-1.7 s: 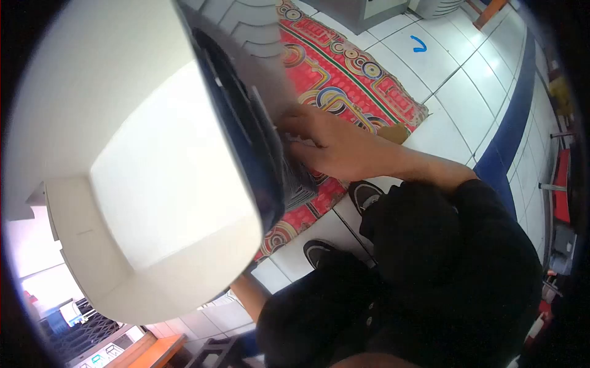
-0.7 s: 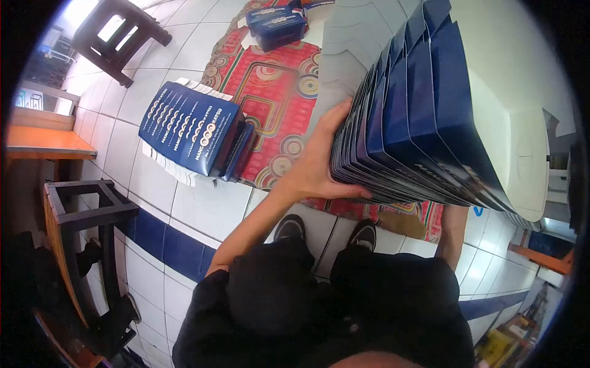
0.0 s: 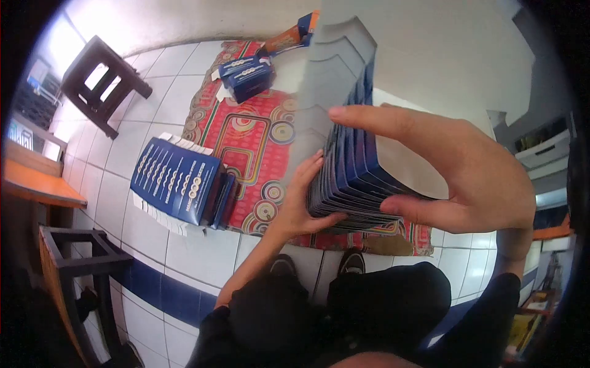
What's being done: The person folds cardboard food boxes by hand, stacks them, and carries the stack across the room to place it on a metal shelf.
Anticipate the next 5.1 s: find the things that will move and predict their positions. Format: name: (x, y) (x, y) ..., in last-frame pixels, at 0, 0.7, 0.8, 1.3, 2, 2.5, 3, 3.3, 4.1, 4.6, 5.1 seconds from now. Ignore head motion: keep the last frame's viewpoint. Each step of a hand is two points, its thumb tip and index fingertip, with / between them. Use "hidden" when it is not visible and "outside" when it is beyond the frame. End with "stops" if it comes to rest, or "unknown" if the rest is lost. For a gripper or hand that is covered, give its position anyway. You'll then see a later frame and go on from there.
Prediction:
tall stack of blue cardboard food boxes: (360, 156) (365, 155) (367, 159) (372, 160) (353, 179) (344, 181) (409, 195) stops
short stack of blue cardboard food boxes: (175, 181) (175, 181) (175, 181) (175, 181) (175, 181) (175, 181) (178, 180) (176, 180) (451, 197) (444, 217) (435, 205)
left hand: (340, 217)/(322, 160) (278, 210)/(246, 187) (221, 219)/(209, 217) (282, 207)/(293, 214) (277, 150)/(267, 145) (280, 158)/(265, 144) (172, 200)/(172, 210) (174, 200)/(167, 207) (439, 191)/(445, 160) (448, 202)/(445, 195) (436, 187)/(433, 178)
right hand: (403, 207)/(357, 121) (434, 177)/(422, 142) (440, 180)/(426, 153) (425, 150)/(421, 134) (424, 177)/(422, 174) (414, 191)/(409, 190) (310, 162)/(310, 141) (211, 165)/(214, 146) (437, 232)/(444, 223) (432, 231)/(432, 240) (425, 225)/(426, 232)

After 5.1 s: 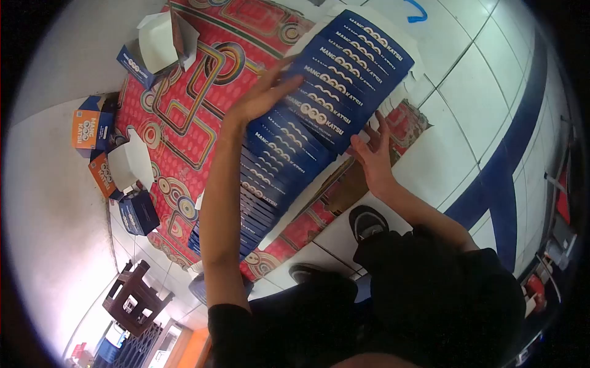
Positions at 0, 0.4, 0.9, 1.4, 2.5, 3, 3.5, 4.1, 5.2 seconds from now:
tall stack of blue cardboard food boxes: (272, 170) (272, 170) (272, 170) (272, 170) (272, 170) (272, 170) (272, 170) (269, 175) (261, 179)
short stack of blue cardboard food boxes: (341, 81) (344, 76) (342, 75) (342, 76) (332, 77) (330, 75) (329, 79) (323, 83) hidden
left hand: (302, 79)/(294, 58) (304, 67)/(298, 52) (304, 63)/(302, 52) (305, 69)/(303, 53) (303, 96)/(290, 56) (298, 86)/(286, 57) (298, 85)/(287, 57) (269, 64)/(275, 68) (187, 226)/(168, 228)
right hand: (354, 138)/(375, 117) (346, 149)/(357, 126) (337, 163)/(344, 145) (334, 157)/(342, 145) (327, 156)/(337, 137) (327, 152)/(349, 120) (333, 155)/(346, 121) (343, 138)/(340, 129) (351, 82)/(347, 77)

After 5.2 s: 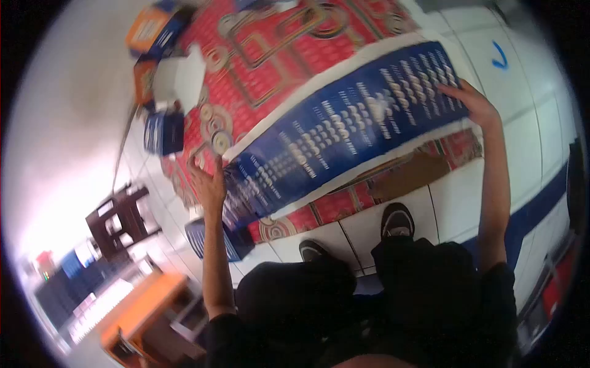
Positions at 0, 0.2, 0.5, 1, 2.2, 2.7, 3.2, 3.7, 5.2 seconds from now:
tall stack of blue cardboard food boxes: (336, 133) (311, 149) (287, 159) (285, 145) (281, 137) (284, 152) (329, 140) stops
short stack of blue cardboard food boxes: (217, 239) (217, 239) (217, 239) (214, 227) (208, 220) (181, 264) (304, 91) (443, 103) (420, 91)
left hand: (222, 156)/(197, 152) (220, 192)/(207, 194) (209, 181)/(189, 183) (214, 252)/(226, 250) (209, 240)/(222, 243) (199, 292)/(197, 278) (235, 254)/(183, 162) (442, 90)/(437, 69) (404, 88)/(398, 59)
right hand: (445, 86)/(437, 81) (446, 86)/(438, 79) (438, 86)/(429, 81) (428, 106)/(418, 99) (419, 109)/(408, 102) (399, 127)/(388, 116) (412, 209)/(417, 160) (433, 156)/(429, 143) (390, 169)/(396, 154)

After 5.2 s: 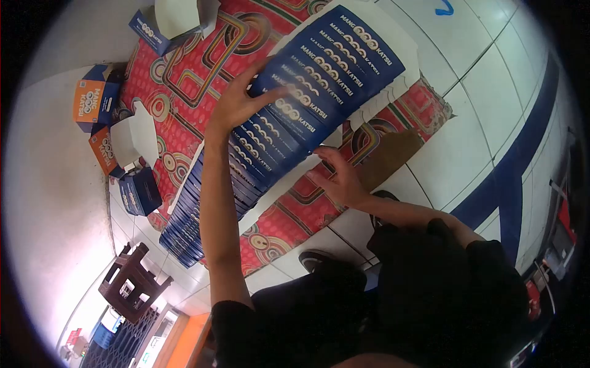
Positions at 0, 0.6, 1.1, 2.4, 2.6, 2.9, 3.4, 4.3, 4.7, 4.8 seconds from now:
tall stack of blue cardboard food boxes: (244, 170) (244, 170) (244, 170) (260, 148) (264, 148) (263, 148) (263, 163) (243, 165) (241, 172) (243, 174)
short stack of blue cardboard food boxes: (327, 74) (336, 72) (335, 78) (329, 87) (318, 88) (313, 93) (321, 97) hidden hidden hidden
left hand: (282, 90)/(271, 61) (321, 138)/(321, 80) (324, 143)/(324, 89) (269, 140)/(237, 103) (281, 112)/(254, 86) (281, 108)/(255, 85) (275, 104)/(248, 92) (173, 258)/(180, 250) (182, 264)/(189, 253) (184, 263)/(191, 251)
right hand: (312, 174)/(315, 155) (318, 154)/(317, 151) (312, 164)/(312, 150) (336, 148)/(329, 139) (328, 154)/(319, 140) (323, 164)/(309, 147) (382, 119)/(383, 113) (327, 72)/(321, 64) (332, 71)/(325, 63) (348, 69)/(340, 61)

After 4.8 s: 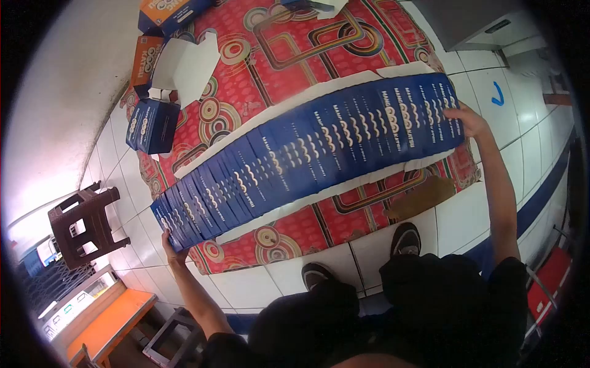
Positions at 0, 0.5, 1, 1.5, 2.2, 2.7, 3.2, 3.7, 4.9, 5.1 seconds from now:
tall stack of blue cardboard food boxes: (302, 155) (415, 194) hidden hidden hidden hidden hidden hidden hidden hidden
left hand: (165, 229)/(177, 219) (179, 231)/(196, 217) outside unknown
right hand: (443, 111)/(434, 102) (516, 199)/(506, 185) unknown

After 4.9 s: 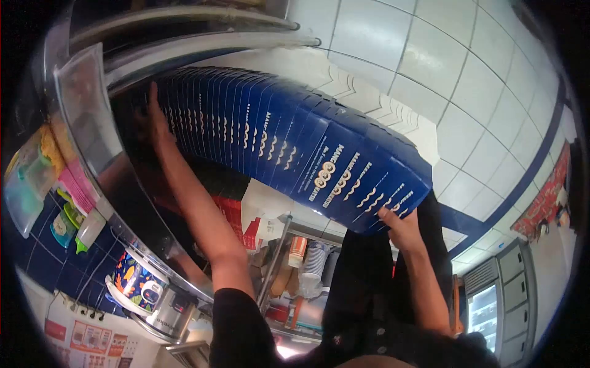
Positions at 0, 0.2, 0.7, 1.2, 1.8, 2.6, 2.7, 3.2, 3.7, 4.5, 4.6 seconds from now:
tall stack of blue cardboard food boxes: (286, 143) (289, 141) (242, 145) (210, 135) (212, 133) (210, 136) (206, 134) (202, 138) (199, 139) (194, 144) (191, 142)
left hand: (154, 91)/(140, 113) (157, 119)/(160, 124) (153, 140)/(165, 134) (177, 130)/(148, 129) (193, 152)/(167, 138) (197, 168)/(209, 146) (193, 168)/(210, 145) (195, 170)/(213, 146) (194, 181)/(211, 153) (191, 184)/(211, 155) (189, 183)/(208, 154)
right hand: (381, 209)/(384, 189) (374, 211)/(375, 192) (296, 191)/(293, 182) (253, 160)/(258, 147) (258, 167)/(257, 160) (260, 154)/(264, 131) (253, 152)/(254, 142) (263, 158)/(257, 160) (263, 163)/(260, 162) (241, 131)/(269, 92) (236, 150)/(274, 100)

